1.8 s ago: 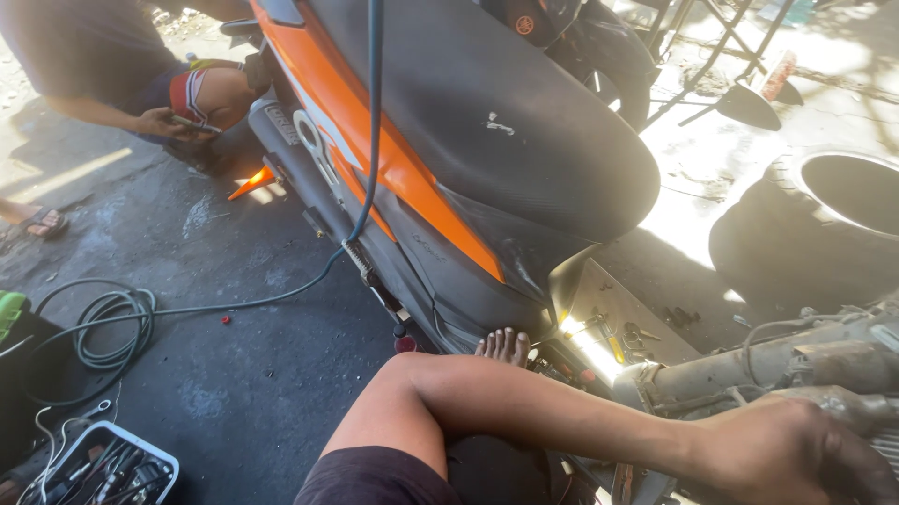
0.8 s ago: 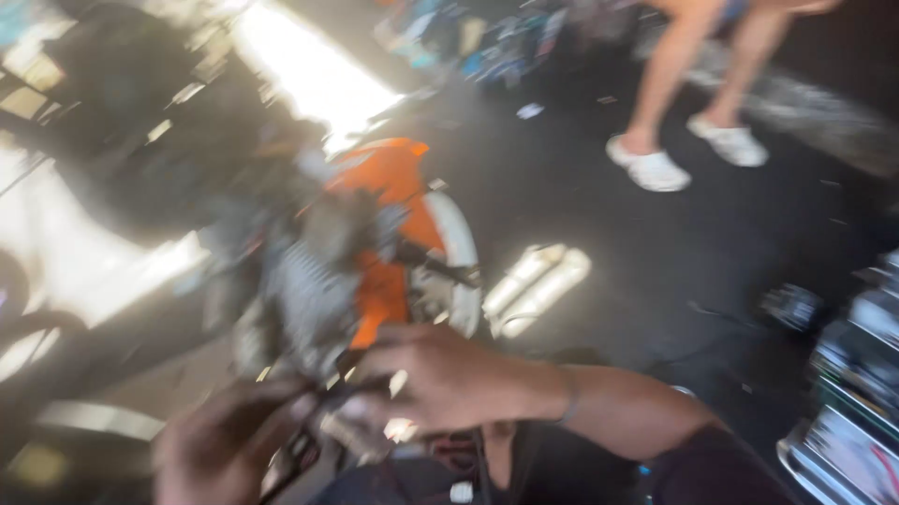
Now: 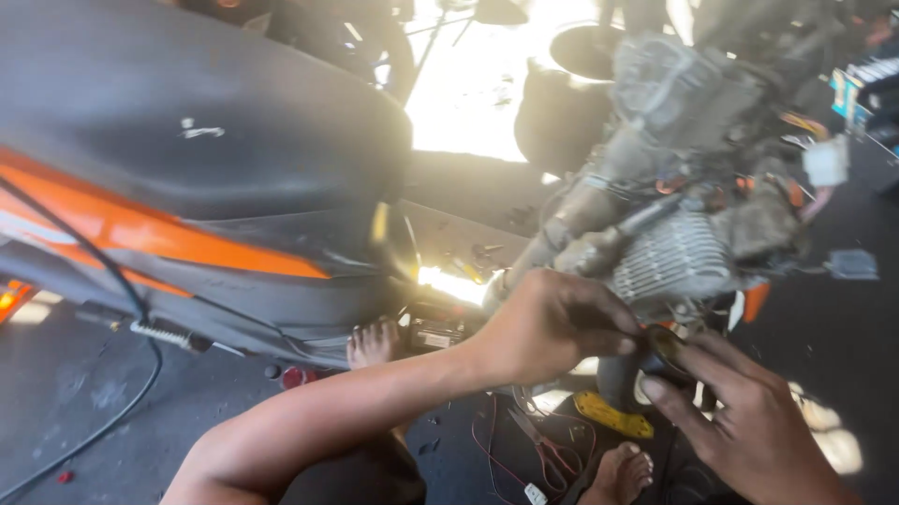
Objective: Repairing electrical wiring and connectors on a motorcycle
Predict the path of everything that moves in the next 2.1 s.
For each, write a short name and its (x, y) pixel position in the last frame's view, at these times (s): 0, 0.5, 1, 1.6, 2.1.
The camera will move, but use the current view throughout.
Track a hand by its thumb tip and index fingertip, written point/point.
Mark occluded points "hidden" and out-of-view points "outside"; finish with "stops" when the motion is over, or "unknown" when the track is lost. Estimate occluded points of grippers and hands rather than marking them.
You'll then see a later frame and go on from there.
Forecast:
black electrical tape roll: (666, 356) (659, 349) (688, 342) (675, 344) (660, 349)
left hand: (634, 350)/(639, 338) (621, 342)/(622, 328) (629, 346)/(633, 325) (629, 350)/(629, 324) (630, 347)/(628, 332)
right hand: (653, 388)/(652, 356) (649, 371)/(645, 340) (674, 364)/(679, 335) (663, 366)/(665, 337) (648, 369)/(646, 328)

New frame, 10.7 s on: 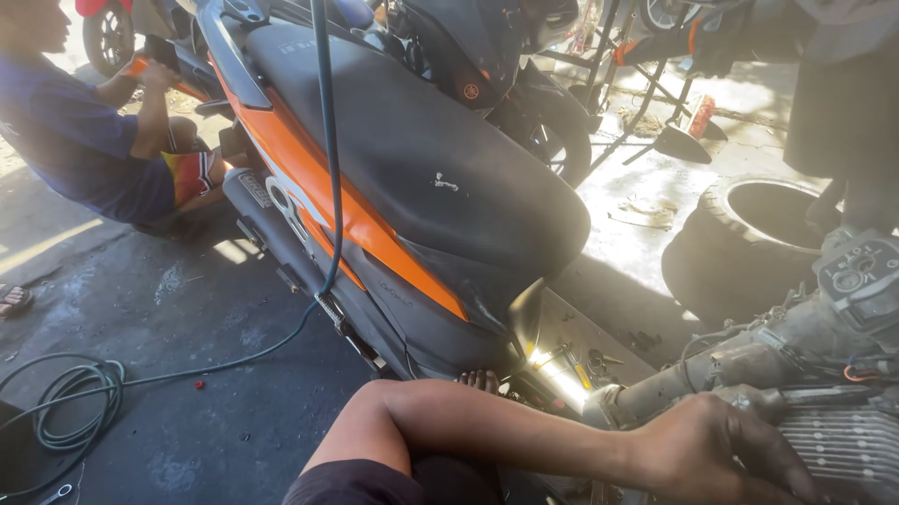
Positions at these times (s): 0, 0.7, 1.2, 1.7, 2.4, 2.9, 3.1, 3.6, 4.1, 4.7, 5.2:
left hand: (797, 502)/(804, 493) (777, 479)/(775, 458) (777, 501)/(782, 472) (779, 496)/(777, 470) outside/(756, 475) outside/(753, 477) outside/(760, 481) (762, 501)/(750, 472) (754, 495)/(752, 476) (759, 503)/(763, 480) (749, 492)/(759, 475)

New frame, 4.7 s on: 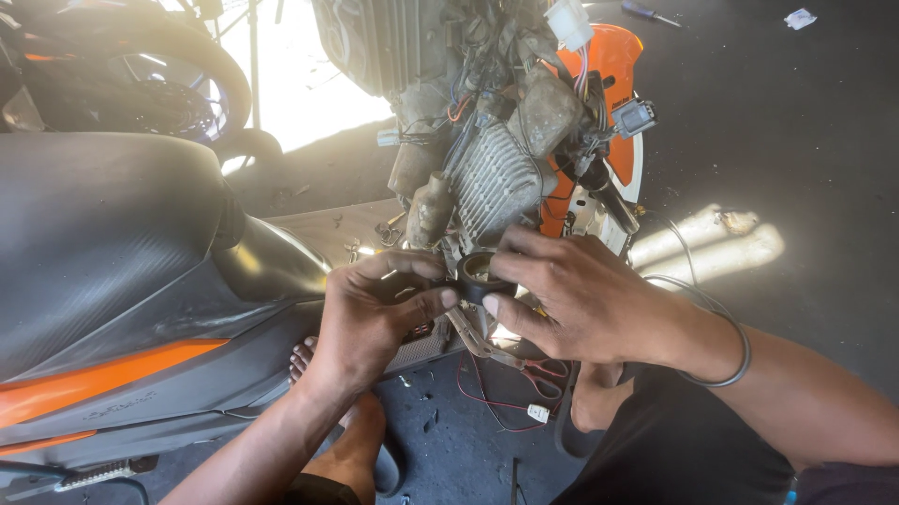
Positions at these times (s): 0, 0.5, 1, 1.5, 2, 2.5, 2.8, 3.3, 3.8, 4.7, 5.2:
black electrical tape roll: (485, 276) (494, 278) (510, 274) (514, 270) (518, 262) (508, 266) (501, 266) (491, 270) (484, 279) (486, 276) (480, 281)
left hand: (454, 298)/(444, 278) (440, 301)/(434, 282) (456, 299)/(437, 291) (453, 295)/(449, 275) (457, 293)/(450, 275) (436, 304)/(425, 278) (441, 302)/(425, 276) (446, 301)/(432, 277) (450, 304)/(440, 280) (448, 300)/(434, 285) (450, 303)/(438, 279)
right hand: (488, 305)/(511, 300) (486, 313)/(508, 313) (495, 312)/(495, 299) (517, 294)/(489, 268) (520, 288)/(498, 264) (498, 296)/(503, 275) (491, 303)/(525, 284) (483, 311)/(508, 290) (491, 318)/(506, 299) (486, 313)/(502, 298) (479, 323)/(499, 303)

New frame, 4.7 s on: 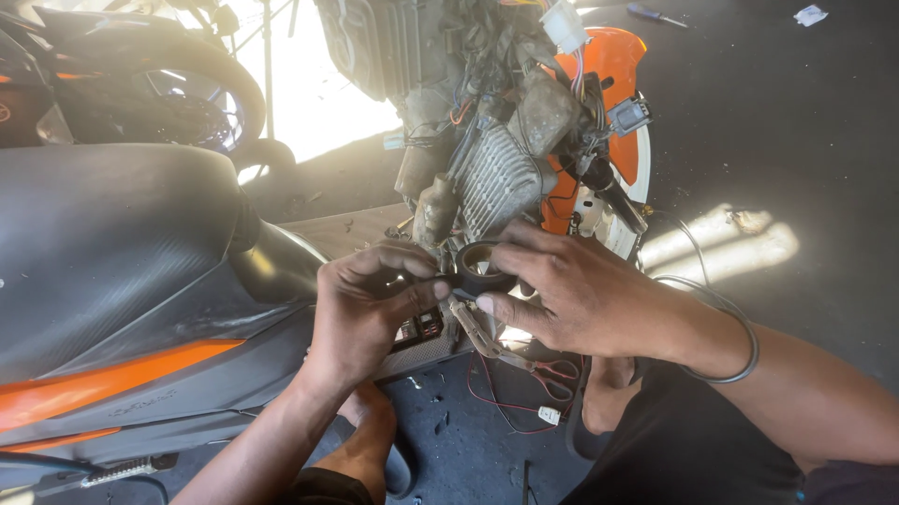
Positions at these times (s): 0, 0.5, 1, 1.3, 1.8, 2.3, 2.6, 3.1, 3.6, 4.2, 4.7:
left hand: (448, 292)/(433, 278) (450, 295)/(438, 272) (438, 291)/(424, 274) (446, 295)/(434, 272) (436, 289)/(428, 268) (444, 290)/(433, 269) (432, 280)/(423, 261) (428, 282)/(421, 263) (437, 284)/(424, 265) (439, 289)/(428, 269) (444, 293)/(433, 269)
right hand: (484, 305)/(501, 291) (478, 314)/(498, 296) (486, 306)/(502, 299) (486, 314)/(509, 300) (482, 298)/(514, 294) (476, 306)/(506, 294) (481, 286)/(496, 277) (490, 301)/(500, 281) (484, 296)/(493, 283) (482, 300)/(490, 282) (481, 311)/(504, 306)

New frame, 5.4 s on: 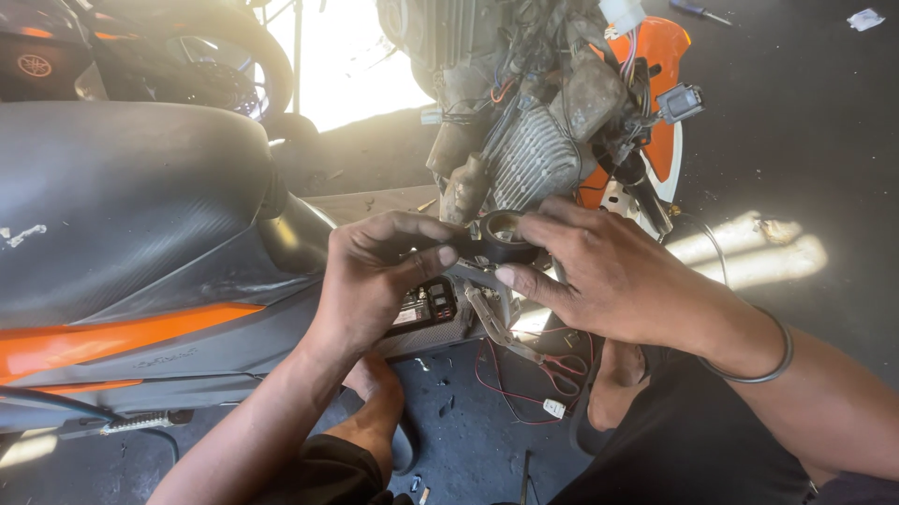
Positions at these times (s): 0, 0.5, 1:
right hand: (505, 277)/(515, 245) (506, 274)/(532, 270) (501, 275)/(522, 260)

